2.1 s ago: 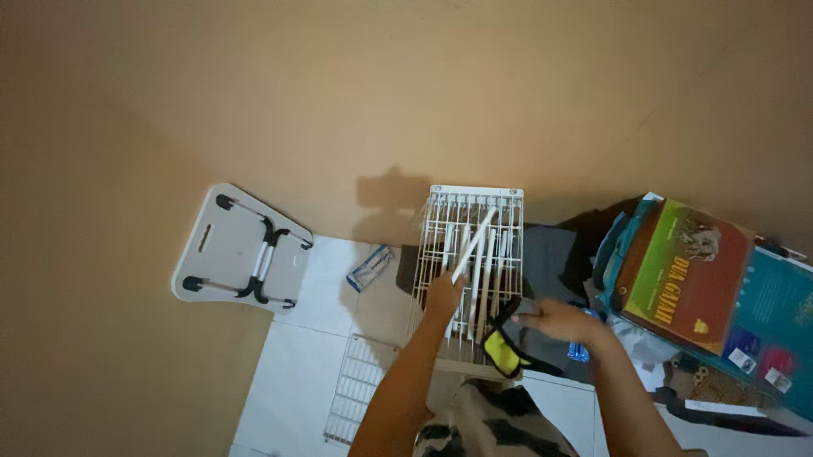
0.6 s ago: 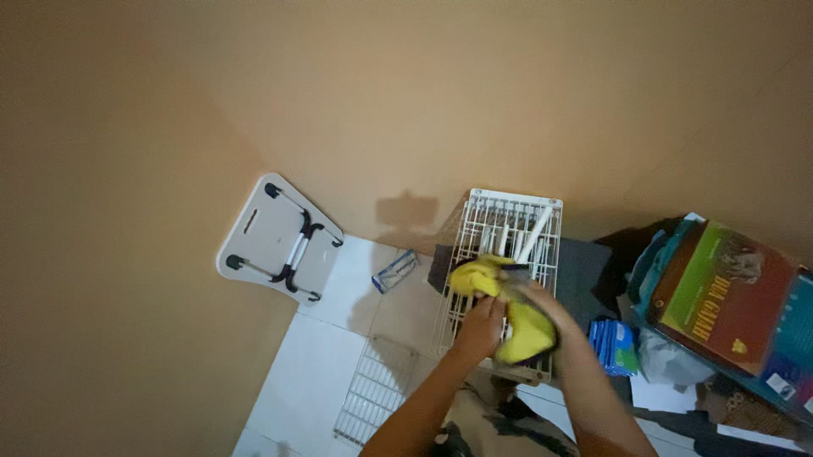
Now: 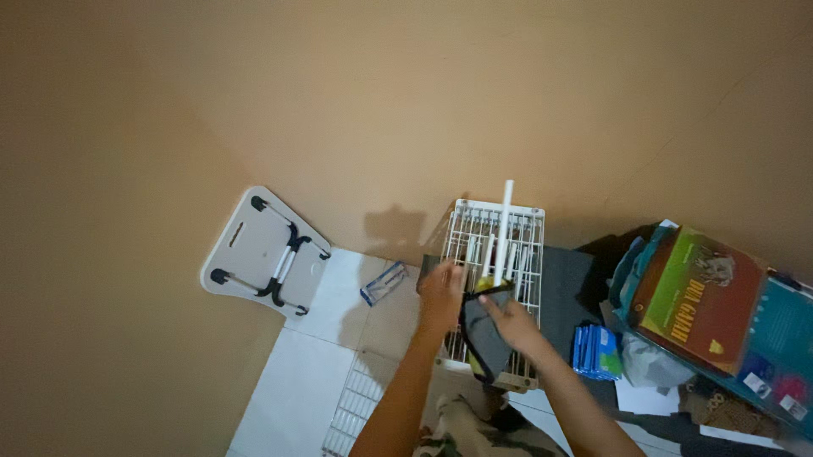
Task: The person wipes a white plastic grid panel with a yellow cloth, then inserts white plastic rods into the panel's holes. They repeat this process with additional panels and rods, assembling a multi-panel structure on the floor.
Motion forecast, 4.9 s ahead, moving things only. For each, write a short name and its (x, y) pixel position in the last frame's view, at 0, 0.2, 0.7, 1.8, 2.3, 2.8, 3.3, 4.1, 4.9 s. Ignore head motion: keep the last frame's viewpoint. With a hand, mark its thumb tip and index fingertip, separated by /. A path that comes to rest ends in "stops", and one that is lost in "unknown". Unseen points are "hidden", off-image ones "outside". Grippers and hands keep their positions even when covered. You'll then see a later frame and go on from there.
yellow and grey cloth: (486, 328) (484, 347) (546, 322) (502, 329) (396, 401) (405, 408) (404, 396) (345, 337) (216, 373)
white plastic grid panel: (358, 406) (358, 406) (358, 406) (358, 406) (358, 406) (358, 406) (365, 400) (280, 395) (251, 407)
white plastic rod: (503, 237) (491, 244) (481, 255) hidden hidden hidden hidden hidden hidden
left hand: (454, 269)/(451, 263) (494, 266)/(491, 272) (479, 279)/(469, 268) (469, 320)/(455, 292) (392, 407)/(386, 405) (380, 421)/(378, 420) (382, 418)/(377, 416) (288, 435)/(279, 410) outside/(237, 414)
right hand: (485, 301)/(491, 310) (477, 314)/(480, 310) (548, 292)/(544, 306) (497, 295)/(500, 301) (379, 393)/(387, 377) (393, 404)/(401, 400) (399, 389)/(405, 386) (338, 336)/(343, 331) (239, 387)/(242, 377)

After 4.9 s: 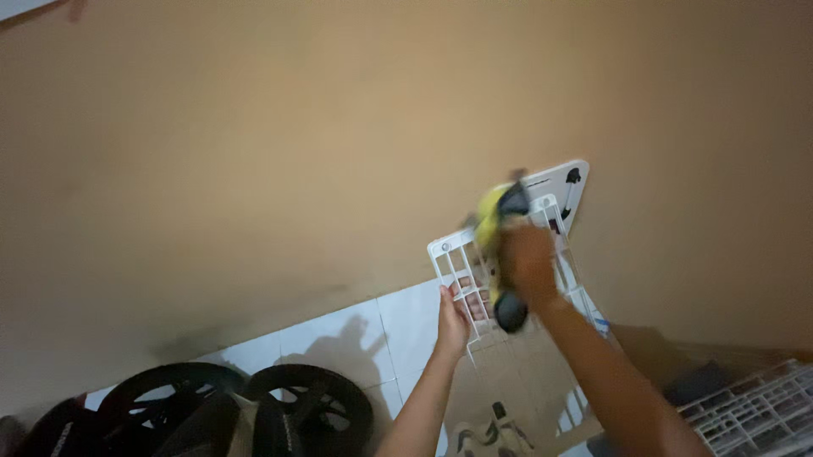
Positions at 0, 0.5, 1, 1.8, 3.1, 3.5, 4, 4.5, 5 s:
yellow and grey cloth: (502, 241) (524, 220) (560, 232) (520, 234) (479, 270) (492, 281) (492, 275) (485, 286) (465, 310)
white plastic grid panel: (502, 286) (516, 290) (497, 281) (492, 282) (542, 288) (524, 261) (535, 271) (529, 263) (514, 258)
left hand: (440, 286)/(474, 279) (447, 278)/(471, 263) (419, 266)/(460, 261) (417, 293)/(454, 288) (457, 276)/(450, 275) (423, 266)/(429, 279) (432, 270)/(431, 283) (425, 269)/(428, 287) (423, 273)/(428, 287)
right hand: (506, 266)/(512, 262) (496, 266)/(500, 250) (568, 224)/(568, 220) (521, 209)/(541, 208) (470, 270)/(478, 257) (485, 277)/(497, 254) (492, 283)/(497, 261) (484, 295)/(483, 267) (463, 309)/(455, 297)

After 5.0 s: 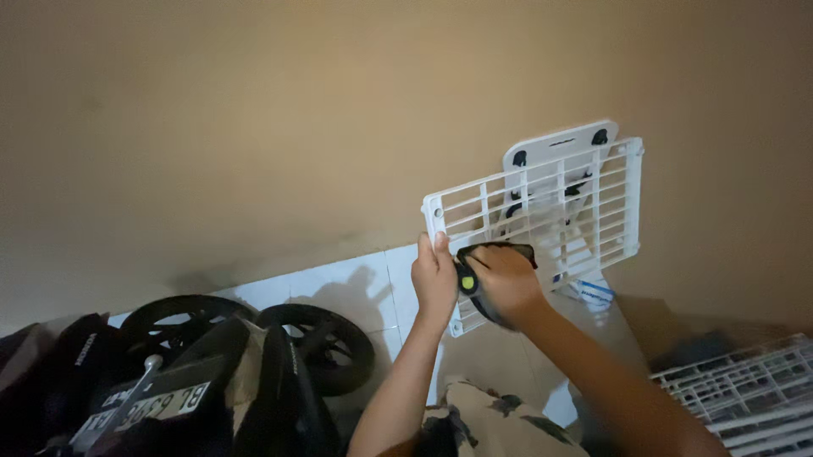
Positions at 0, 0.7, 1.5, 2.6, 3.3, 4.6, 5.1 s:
yellow and grey cloth: (479, 277) (476, 284) (485, 284) (532, 279) (569, 279) (569, 276) (549, 284)
white plastic grid panel: (536, 228) (528, 209) (522, 197) (516, 166) (514, 219) (457, 229) (449, 220)
left hand: (441, 236)/(444, 250) (431, 235)/(437, 243) (429, 234)/(434, 245) (381, 238)/(399, 237) (437, 230)/(446, 230) (388, 232)/(409, 245) (388, 231)/(409, 246)
right hand: (477, 275)/(471, 263) (473, 283)/(465, 267) (481, 304)/(477, 276) (541, 270)/(543, 259) (566, 253)/(563, 249) (565, 261)/(572, 245) (571, 251)/(576, 242)

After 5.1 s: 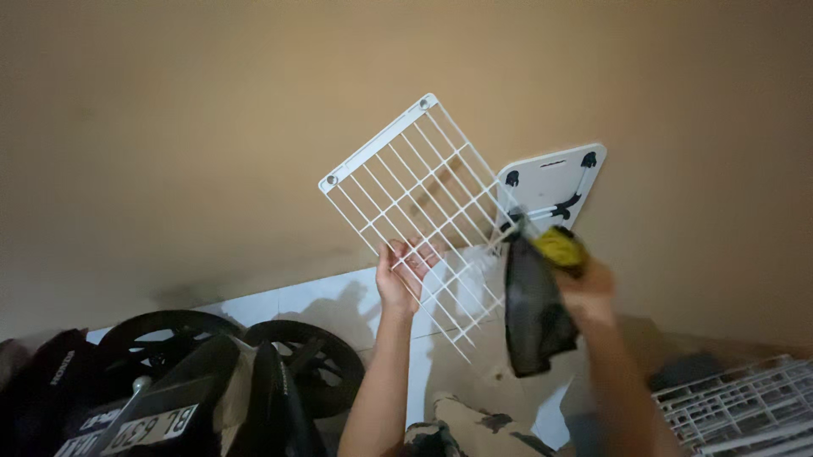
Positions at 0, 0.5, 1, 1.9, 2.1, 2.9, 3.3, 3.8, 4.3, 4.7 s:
yellow and grey cloth: (537, 294) (527, 290) (530, 309) (501, 320) (509, 328) (502, 335) (482, 322) (478, 333) (474, 334) (456, 317)
white plastic grid panel: (438, 231) (449, 230) (461, 241) (444, 233) (460, 231) (457, 229) (447, 223) (448, 225) (451, 231) (470, 240)
left hand: (379, 243)/(400, 257) (392, 242)/(412, 255) (406, 252)/(425, 267) (392, 252)/(414, 265) (407, 252)/(427, 269) (408, 247)/(428, 262) (412, 256)/(428, 271) (408, 261)/(416, 251) (393, 268)/(421, 236) (409, 273)/(442, 251)
right hand: (558, 261)/(562, 253) (535, 260)/(539, 251) (524, 267)/(521, 256) (511, 299)/(515, 276) (504, 287)/(505, 265) (499, 300)/(489, 279) (485, 319)/(485, 293) (492, 332)/(491, 305) (490, 335)/(475, 315) (461, 325)/(459, 298)

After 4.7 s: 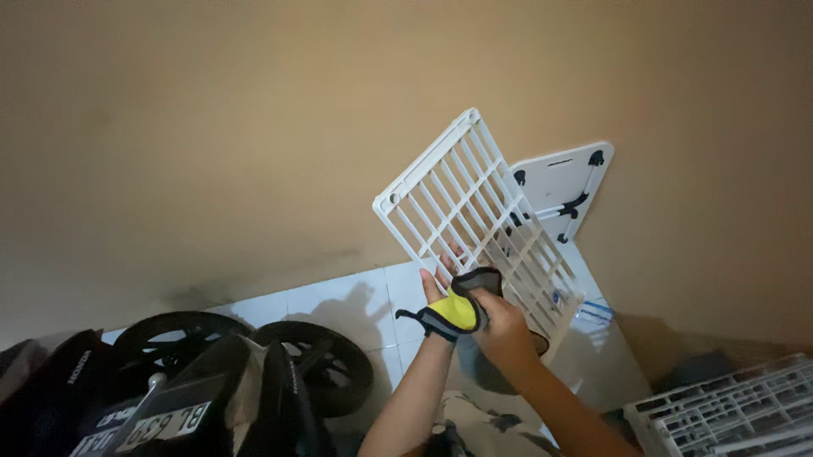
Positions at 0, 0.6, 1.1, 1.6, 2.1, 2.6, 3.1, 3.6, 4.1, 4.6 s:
yellow and grey cloth: (467, 315) (483, 329) (488, 326) (496, 332) (501, 334) (503, 331) (510, 318) (508, 331) (505, 321) (523, 317)
white plastic grid panel: (480, 239) (489, 231) (495, 238) (507, 255) (490, 249) (487, 251) (488, 248) (479, 253) (471, 256) (484, 259)
left hand: (419, 271)/(452, 250) (418, 275)/(464, 251) (419, 266)/(467, 251) (432, 273)/(455, 282) (416, 266)/(439, 282) (421, 266)/(442, 279) (421, 269)/(446, 283) (409, 270)/(436, 281) (405, 272)/(432, 281) (414, 269)/(439, 283)
right hand: (472, 322)/(470, 296) (487, 324)/(484, 303) (488, 310)/(485, 284) (504, 307)/(513, 283) (513, 295)/(522, 286) (520, 292)/(532, 278) (520, 293)/(521, 262) (539, 301)/(549, 275) (525, 291)/(531, 267) (542, 279)/(540, 257)

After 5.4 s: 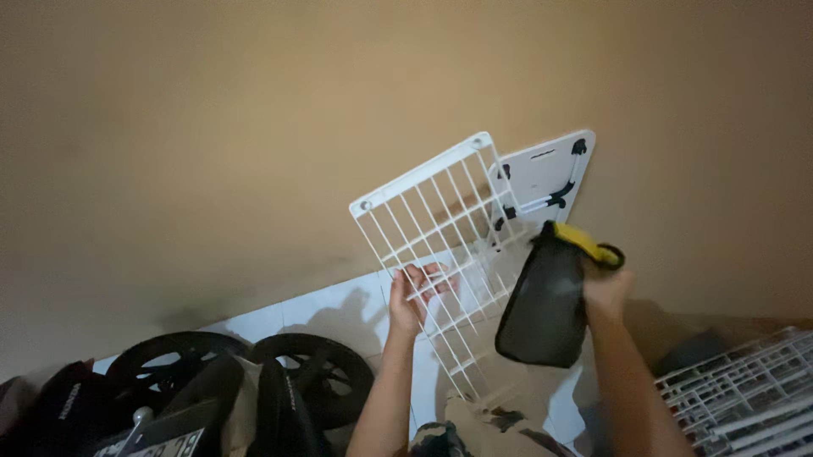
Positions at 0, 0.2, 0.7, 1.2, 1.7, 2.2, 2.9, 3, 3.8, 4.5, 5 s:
yellow and grey cloth: (550, 294) (542, 297) (548, 255) (586, 257) (548, 266) (555, 241) (556, 255) (531, 261) (522, 297) (521, 298) (505, 305)
white plastic grid panel: (457, 267) (458, 266) (481, 277) (483, 268) (493, 269) (490, 251) (489, 245) (491, 239) (519, 250) (527, 251) (512, 247)
left hand: (394, 269)/(417, 284) (394, 269)/(419, 286) (415, 275)/(438, 293) (413, 272)/(437, 295) (438, 274)/(454, 291) (442, 272)/(452, 285) (437, 285)/(460, 286) (448, 284)/(468, 285) (485, 295)/(489, 293) (500, 295)/(479, 266) (477, 277)/(468, 257)
right hand: (571, 250)/(581, 245) (539, 260)/(563, 266) (554, 248)/(558, 238) (577, 226)/(572, 227) (553, 244)/(567, 232) (567, 228)/(572, 230) (547, 247)/(558, 244) (542, 251)/(553, 246) (546, 254)/(543, 243) (538, 263)/(539, 247) (519, 282)/(530, 252)

